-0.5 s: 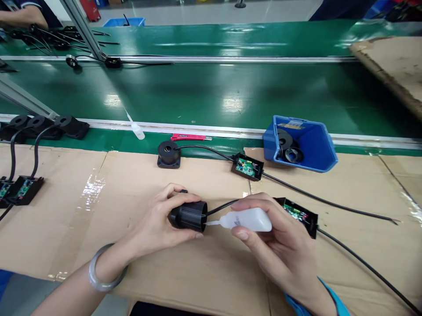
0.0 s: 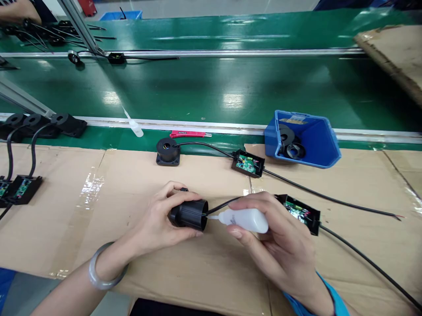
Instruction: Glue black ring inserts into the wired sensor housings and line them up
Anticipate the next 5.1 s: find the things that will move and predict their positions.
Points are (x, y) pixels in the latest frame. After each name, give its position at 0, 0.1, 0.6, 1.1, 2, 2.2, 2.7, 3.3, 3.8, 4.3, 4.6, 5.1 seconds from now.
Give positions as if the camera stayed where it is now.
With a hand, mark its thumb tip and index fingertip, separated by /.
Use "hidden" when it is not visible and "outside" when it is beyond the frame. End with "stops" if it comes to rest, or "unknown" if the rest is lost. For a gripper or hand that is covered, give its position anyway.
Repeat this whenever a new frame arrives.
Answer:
black sensor housing with cable and circuit box: (189, 214) (189, 214) (196, 219) (201, 229) (199, 222) (193, 211) (192, 204) (190, 203) (192, 206) (194, 209) stops
white glue bottle with yellow label: (244, 220) (244, 226) (276, 236) (243, 250) (316, 235) (330, 181) (225, 129) stops
black ring insert: hidden hidden hidden hidden hidden hidden hidden (281, 132) (229, 198) (186, 202) (190, 205) (194, 207)
left hand: (201, 233)/(202, 199) (201, 232)/(202, 198) (210, 245)/(198, 206) (209, 263)/(203, 218) (208, 254)/(201, 209) (201, 225)/(202, 198) (199, 218)/(196, 194) (194, 213)/(194, 185) (226, 226)/(222, 179) (188, 213)/(193, 193) (193, 216)/(199, 199) (190, 220)/(199, 213)
right hand: (230, 222)/(231, 212) (228, 226)/(230, 214) (253, 240)/(258, 219) (228, 247)/(231, 233) (294, 234)/(304, 217) (301, 182)/(326, 170) (213, 126)/(218, 126) (281, 123)/(287, 128) (241, 207)/(249, 201) (225, 206)/(222, 202) (203, 229)/(216, 206) (209, 217)/(217, 212)

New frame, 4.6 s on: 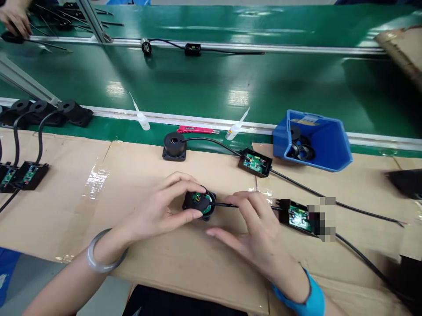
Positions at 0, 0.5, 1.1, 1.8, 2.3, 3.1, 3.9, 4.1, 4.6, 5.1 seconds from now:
left hand: (199, 211)/(206, 195) (196, 215)/(206, 208) (201, 216)/(209, 211) (203, 213)/(211, 213) (202, 211)/(202, 217) (203, 209)/(213, 186) (201, 165)/(207, 173) (212, 200)/(219, 194) (207, 197)/(215, 195) (204, 222)/(213, 212)
right hand: (208, 223)/(222, 203) (214, 212)/(223, 208) (216, 213)/(222, 207) (237, 217)/(221, 210) (232, 221)/(216, 219) (217, 241)/(202, 221) (211, 233)/(198, 214) (214, 229)/(199, 215) (208, 227)/(195, 211) (223, 241)/(198, 218)

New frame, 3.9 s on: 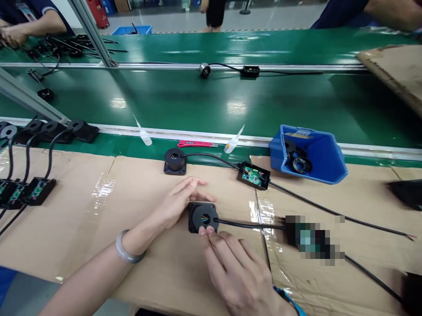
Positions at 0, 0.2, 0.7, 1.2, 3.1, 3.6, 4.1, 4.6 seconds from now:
black sensor housing with cable and circuit box: (203, 218) (203, 219) (200, 217) (202, 213) (164, 181) stops
black sensor housing with cable and circuit box: (407, 193) (407, 193) (407, 193) (407, 193) outside (270, 255) (195, 260) (200, 236)
black ring insert: (205, 218) (205, 218) (204, 214) (204, 211) (162, 178) stops
left hand: (202, 181)/(208, 188) (213, 217)/(220, 209) (208, 213)/(216, 210) (206, 239)/(215, 229) (167, 192)/(164, 179) (294, 272)/(252, 185) (212, 250)/(208, 234) (200, 240)/(209, 216)
right hand: (214, 252)/(200, 231) (217, 247)/(201, 231) (210, 245)/(197, 228) (226, 260)/(200, 235) outside (271, 278)/(336, 255) (346, 268)/(335, 221) (227, 134)/(231, 132)

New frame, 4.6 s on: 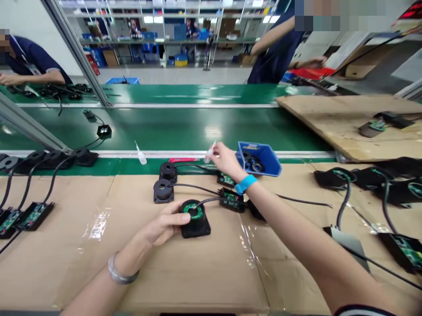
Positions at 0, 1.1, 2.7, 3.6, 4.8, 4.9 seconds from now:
black sensor housing with cable and circuit box: (194, 218) (198, 217) (202, 221) (203, 226) (195, 222) (195, 222)
white glue bottle with yellow label: (210, 154) (259, 232) (253, 236) (236, 240) (209, 156) (210, 157)
left hand: (194, 215)/(200, 207) (204, 226)/(208, 210) (215, 241)/(200, 214) (216, 247)/(200, 220) (195, 231)/(201, 210) (195, 230)/(201, 209)
right hand: (205, 150)/(208, 149) (246, 234)/(249, 225) (240, 243)/(244, 226) (231, 240)/(231, 231) (203, 157)/(206, 153) (212, 153)/(216, 148)

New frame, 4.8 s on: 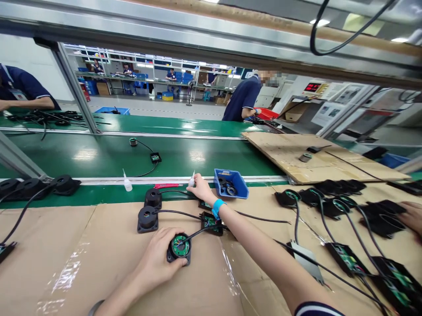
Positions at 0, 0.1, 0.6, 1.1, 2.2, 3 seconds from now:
black ring insert: hidden hidden (224, 177) (182, 226) (181, 247) (183, 246)
left hand: (180, 259)/(185, 236) (179, 258)/(185, 235) (180, 258)/(185, 235) (181, 228)/(180, 208) (183, 261)/(187, 253) (188, 255)/(188, 253)
right hand: (187, 183)/(190, 179) (195, 179)/(198, 175) (220, 174)/(224, 176) (191, 238)/(186, 236) (210, 248)/(199, 246) (213, 246)/(199, 246)

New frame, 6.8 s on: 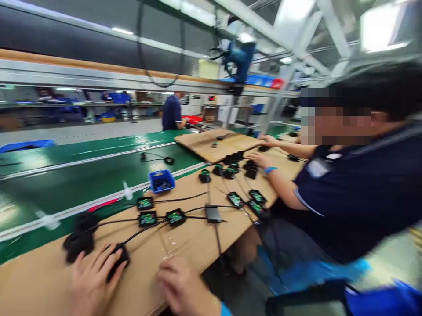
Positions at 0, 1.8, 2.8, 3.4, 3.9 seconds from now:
black sensor housing with cable and circuit box: (78, 247) (78, 247) (82, 251) (12, 280) (9, 256)
black sensor housing with cable and circuit box: (117, 259) (66, 279) (69, 288) outside outside
black ring insert: (76, 241) (76, 241) hidden (5, 280) (6, 251)
black ring insert: (115, 255) (63, 273) hidden hidden outside
left hand: (121, 264)/(121, 255) (69, 281)/(75, 278) (82, 281)/(87, 238) outside/(29, 265) outside

